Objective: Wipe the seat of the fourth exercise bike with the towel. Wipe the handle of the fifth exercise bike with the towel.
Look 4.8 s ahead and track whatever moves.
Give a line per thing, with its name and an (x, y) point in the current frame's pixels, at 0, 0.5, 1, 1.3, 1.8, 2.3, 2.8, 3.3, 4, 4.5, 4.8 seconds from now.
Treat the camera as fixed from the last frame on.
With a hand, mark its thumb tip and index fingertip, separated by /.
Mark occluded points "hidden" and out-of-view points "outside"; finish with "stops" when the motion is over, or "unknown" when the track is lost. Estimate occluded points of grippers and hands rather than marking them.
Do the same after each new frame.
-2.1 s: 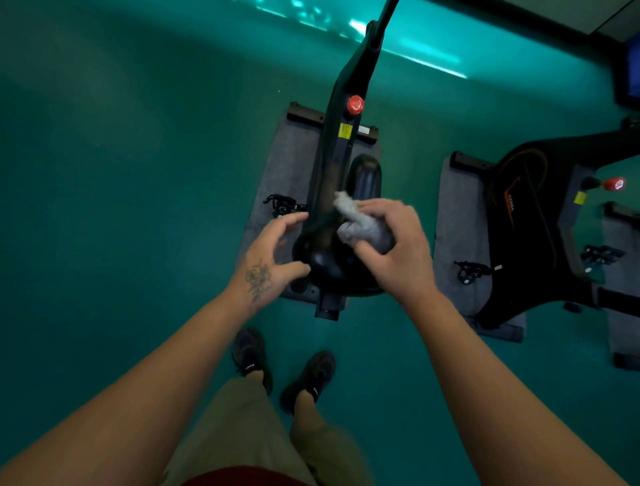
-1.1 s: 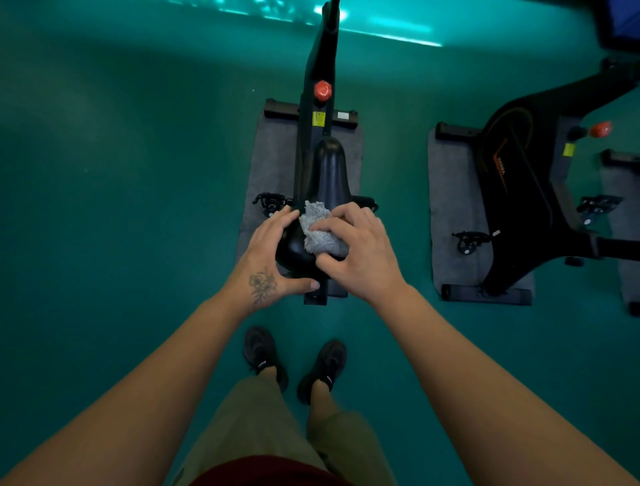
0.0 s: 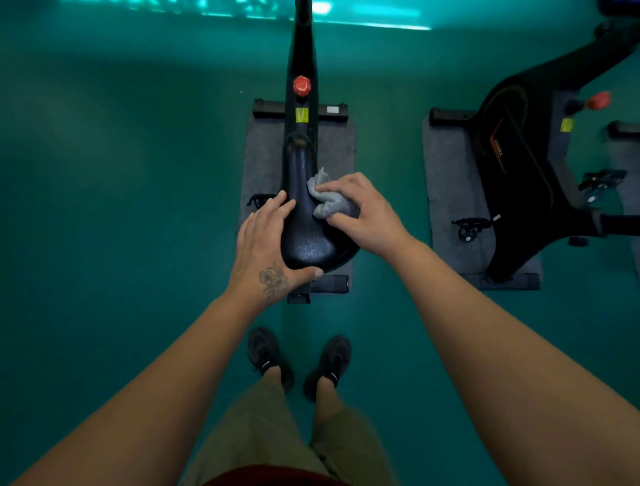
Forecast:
small grey towel: (330, 198) (357, 244) (252, 251) (258, 263) (304, 254) (350, 239) (383, 228) (435, 238) (619, 215) outside outside
left hand: (323, 270)/(290, 201) (323, 270)/(291, 201) (285, 285)/(242, 222) (285, 292)/(245, 229) (310, 289)/(269, 223) (318, 274)/(278, 224) (324, 269)/(299, 215) (358, 256)/(347, 177) (599, 223)/(541, 150) outside/(601, 93) outside/(589, 26)
right hand: (331, 219)/(318, 192) (359, 263)/(348, 242) (282, 269)/(253, 242) (285, 282)/(259, 262) (308, 271)/(298, 250) (341, 266)/(344, 234) (367, 236)/(374, 220) (429, 241)/(436, 231) (639, 216)/(609, 206) outside outside

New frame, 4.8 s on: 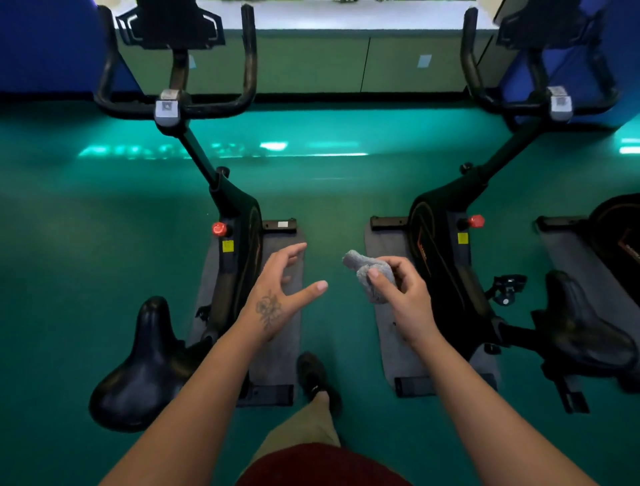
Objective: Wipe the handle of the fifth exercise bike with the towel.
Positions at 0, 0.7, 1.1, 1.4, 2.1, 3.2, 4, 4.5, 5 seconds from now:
small grey towel: (372, 275) (335, 150) (325, 105) (317, 87) (278, 48) (250, 25) (247, 17) (249, 28) (254, 30)
left hand: (325, 282)/(307, 245) (305, 153)/(289, 136) (302, 109)/(281, 98) (297, 89)/(275, 81) (248, 54)/(231, 44) (260, 75)/(245, 46) (259, 72)/(244, 47) stops
right hand: (373, 270)/(374, 267) (337, 152)/(338, 143) (324, 107)/(327, 102) (315, 85)/(317, 80) (276, 44)/(277, 41) (248, 32)/(258, 14) (246, 17)/(257, 9) (248, 28)/(258, 20) (257, 32)/(259, 19)

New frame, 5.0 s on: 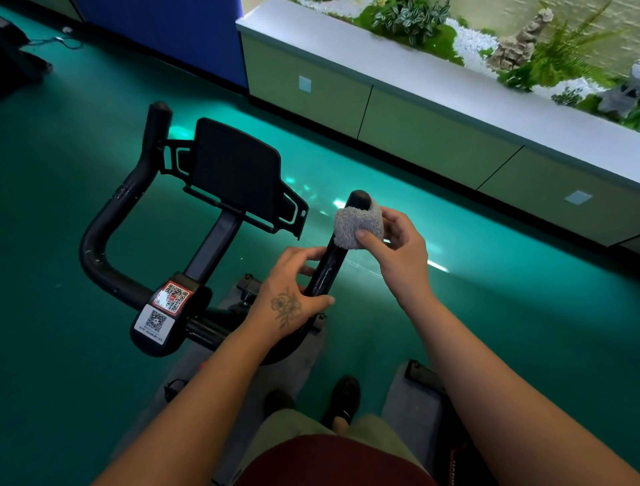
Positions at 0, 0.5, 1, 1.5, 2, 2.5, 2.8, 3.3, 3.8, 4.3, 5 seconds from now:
small grey towel: (358, 226) (363, 210) (351, 207) (357, 253) (326, 253) (326, 271) (324, 267) (325, 274) (337, 276) stops
left hand: (333, 297)/(327, 248) (338, 291)/(327, 247) (334, 287)/(316, 240) (361, 272)/(342, 221) (339, 261)/(313, 240) (340, 274)/(310, 262) (336, 268)/(309, 261) (332, 279)/(313, 257) (342, 275)/(326, 265) (338, 278)/(321, 271) (349, 271)/(321, 258)
right hand: (359, 234)/(373, 212) (366, 221)/(369, 188) (353, 218)/(343, 185) (361, 261)/(359, 227) (356, 225)/(341, 207) (353, 246)/(338, 227) stops

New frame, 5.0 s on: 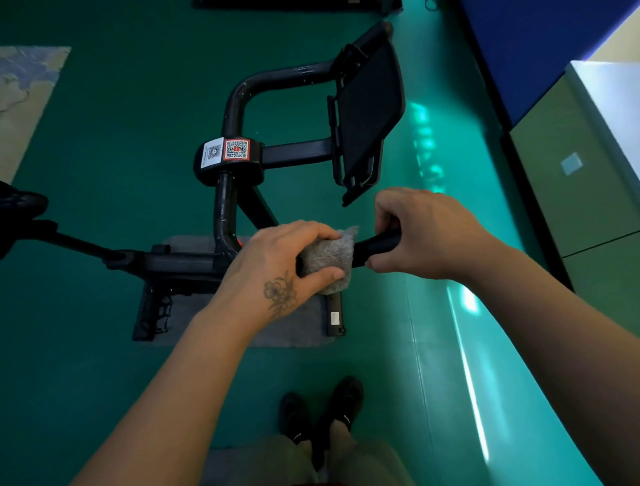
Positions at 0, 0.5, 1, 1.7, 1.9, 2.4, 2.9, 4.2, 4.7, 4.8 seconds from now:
small grey towel: (329, 260) (327, 259) (304, 258) (299, 258) (315, 257) (269, 258) (252, 262) (285, 259) (283, 259) (270, 262)
left hand: (342, 271)/(339, 236) (338, 272)/(335, 234) (312, 278)/(307, 233) (316, 277)/(312, 237) (338, 278)/(332, 236) (284, 286)/(281, 243) (248, 292)/(264, 237) (288, 288)/(286, 242) (290, 283)/(284, 241) (273, 282)/(266, 244)
right hand: (370, 261)/(387, 232) (370, 262)/(387, 233) (370, 262)/(386, 234) (369, 263)/(374, 243) (370, 265)/(376, 244) (367, 270)/(365, 244) (346, 270)/(343, 247) (343, 269)/(344, 248) (345, 265)/(321, 248) (345, 266)/(320, 248)

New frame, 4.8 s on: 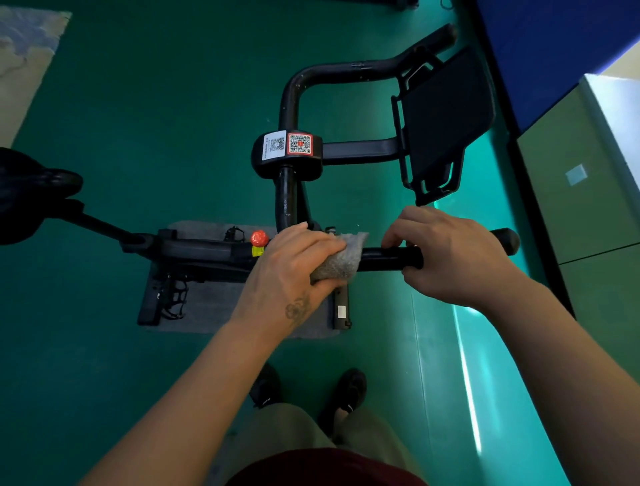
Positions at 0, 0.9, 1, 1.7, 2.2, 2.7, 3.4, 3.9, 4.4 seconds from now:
small grey towel: (339, 259) (294, 249) (288, 250) (300, 262) (296, 250) (288, 237) (285, 227) (286, 230) (288, 239)
left hand: (341, 279)/(337, 241) (309, 271)/(279, 239) (307, 263)/(275, 242) (316, 247)/(299, 272) (310, 242)/(297, 264) (299, 222)/(293, 250) (299, 213)/(289, 234) (300, 217)/(291, 235) (302, 228)/(293, 241)
right hand: (414, 267)/(390, 249) (408, 267)/(391, 250) (404, 271)/(391, 250) (391, 274)/(394, 253) (386, 263)/(373, 249) (381, 263)/(367, 250) (379, 265)/(367, 250) (378, 263)/(350, 247) (349, 279)/(343, 250)

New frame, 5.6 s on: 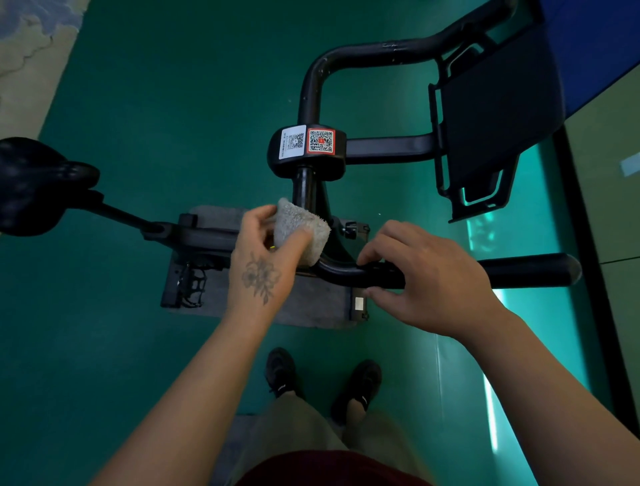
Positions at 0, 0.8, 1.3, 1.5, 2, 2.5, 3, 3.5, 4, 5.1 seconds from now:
small grey towel: (300, 231) (301, 211) (299, 199) (300, 200) (303, 180) (298, 220) (297, 195) (283, 250) (351, 243) (598, 291)
left hand: (311, 226)/(285, 208) (313, 210)/(295, 210) (312, 197)/(291, 204) (313, 195)/(289, 203) (317, 168)/(291, 183) (309, 217)/(287, 230) (310, 194)/(295, 188) (296, 256)/(287, 237) (362, 277)/(369, 184) (503, 290)/(538, 246)
right hand: (371, 292)/(367, 266) (372, 290)/(367, 263) (373, 290)/(366, 263) (372, 289)/(366, 262) (372, 290)/(365, 263) (371, 290)/(366, 264) (372, 291)/(366, 264) (364, 292)/(365, 264) (368, 284)/(402, 209) (598, 304)/(621, 266)

